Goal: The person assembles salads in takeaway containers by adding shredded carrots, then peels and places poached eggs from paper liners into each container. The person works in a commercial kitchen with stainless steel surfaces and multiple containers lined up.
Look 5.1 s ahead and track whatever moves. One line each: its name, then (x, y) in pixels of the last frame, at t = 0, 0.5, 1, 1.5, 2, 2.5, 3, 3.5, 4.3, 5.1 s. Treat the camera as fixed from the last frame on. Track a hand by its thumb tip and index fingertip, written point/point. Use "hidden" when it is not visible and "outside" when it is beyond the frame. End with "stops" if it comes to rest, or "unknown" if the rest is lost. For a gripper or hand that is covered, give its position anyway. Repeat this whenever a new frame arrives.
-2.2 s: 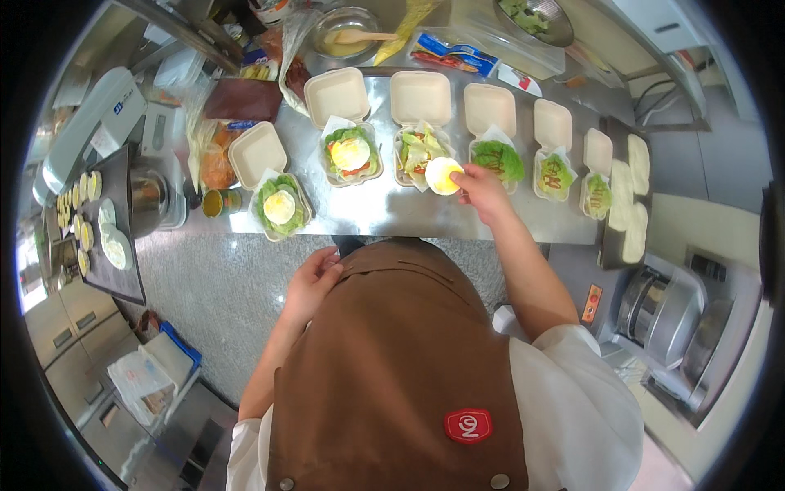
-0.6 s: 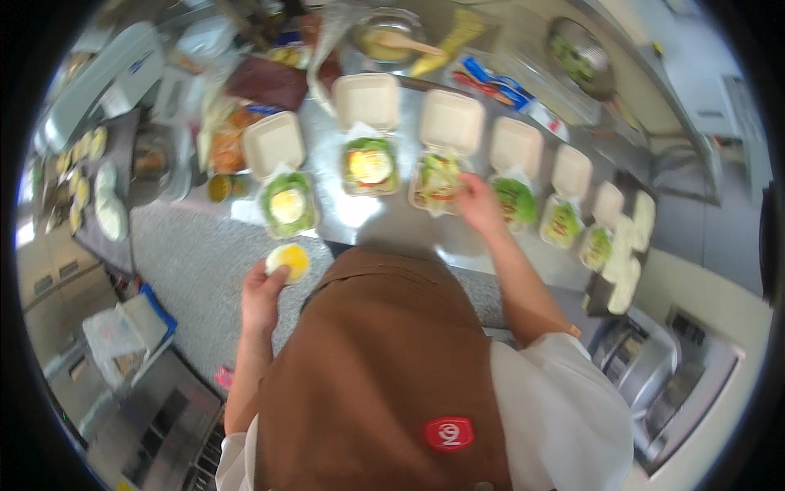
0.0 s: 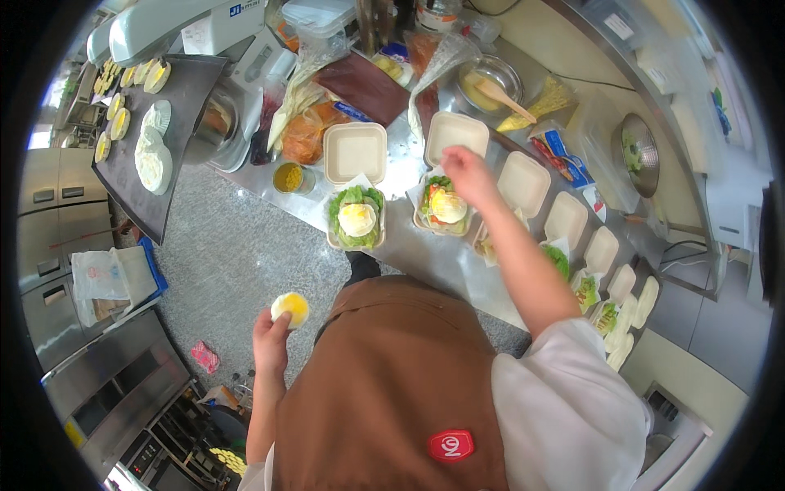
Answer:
poached egg with yellow yolk: (290, 309) (256, 322) (258, 325) (265, 306) (286, 286) (593, 306) (542, 323) (327, 289) (333, 281) (345, 278)
piping bag of red sauce: (424, 80) (424, 80) (434, 104) (428, 68) (503, 90) (610, 273) (591, 283) (574, 245) (558, 246) (555, 250)
left hand: (286, 314)/(286, 305) (253, 325)/(255, 318) (252, 330)/(254, 324) (259, 310)/(262, 302) (283, 292)/(286, 281) (583, 311)/(590, 300) (530, 331)/(546, 317) (320, 291)/(324, 275) (325, 282)/(330, 264) (335, 280)/(342, 264)
right hand: (445, 161)/(446, 153) (435, 97)/(439, 97) (429, 76)/(439, 79) (432, 51)/(430, 56) (495, 82)/(478, 80) (565, 257)/(553, 241) (590, 257)/(572, 254) (559, 212)/(543, 219) (539, 223)/(544, 215) (538, 233)/(544, 219)

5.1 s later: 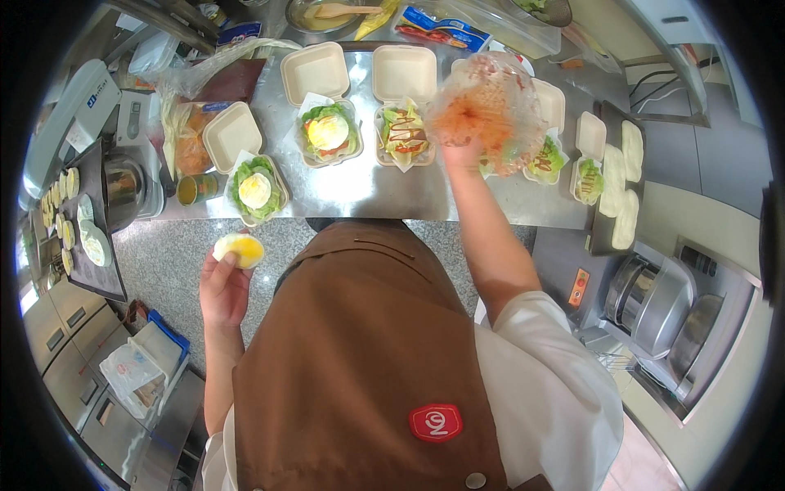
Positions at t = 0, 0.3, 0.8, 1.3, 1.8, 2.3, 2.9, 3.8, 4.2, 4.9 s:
poached egg with yellow yolk: (239, 250) (242, 250) (244, 251) (237, 254) (221, 269) (209, 294) (251, 210) (405, 129) stops
piping bag of red sauce: (470, 119) (477, 119) (480, 115) (461, 85) (487, 81) (287, 53) (267, 50) stops
left hand: (228, 256)/(231, 239) (232, 255)/(234, 238) (233, 256)/(235, 238) (228, 261)/(229, 243) (215, 276)/(214, 259) (205, 299)/(204, 287) (246, 213)/(254, 200) (391, 138)/(385, 126) (397, 151)/(398, 137) (401, 157)/(405, 141)
right hand: (444, 112)/(446, 96) (447, 116)/(451, 99) (454, 110)/(462, 101) (441, 82)/(441, 80) (460, 71)/(457, 73) (271, 51)/(276, 58) (280, 193)/(280, 195) (424, 130)/(426, 131) (421, 136)/(426, 127) (422, 140)/(423, 126)

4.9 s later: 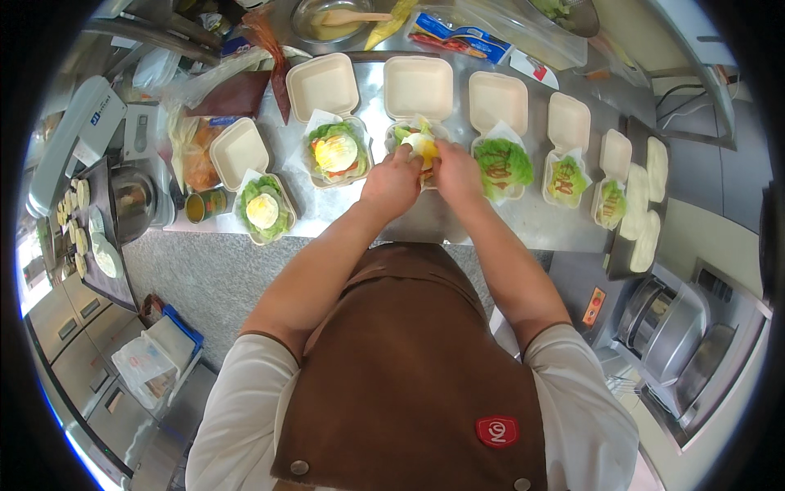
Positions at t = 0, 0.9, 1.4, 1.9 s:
left hand: (414, 179)/(418, 162) (246, 281)/(251, 278) (220, 176)/(220, 162) (241, 69)/(226, 70)
right hand: (437, 160)/(439, 145) (427, 270)/(431, 262) (410, 289)/(415, 282) (465, 307)/(469, 305)

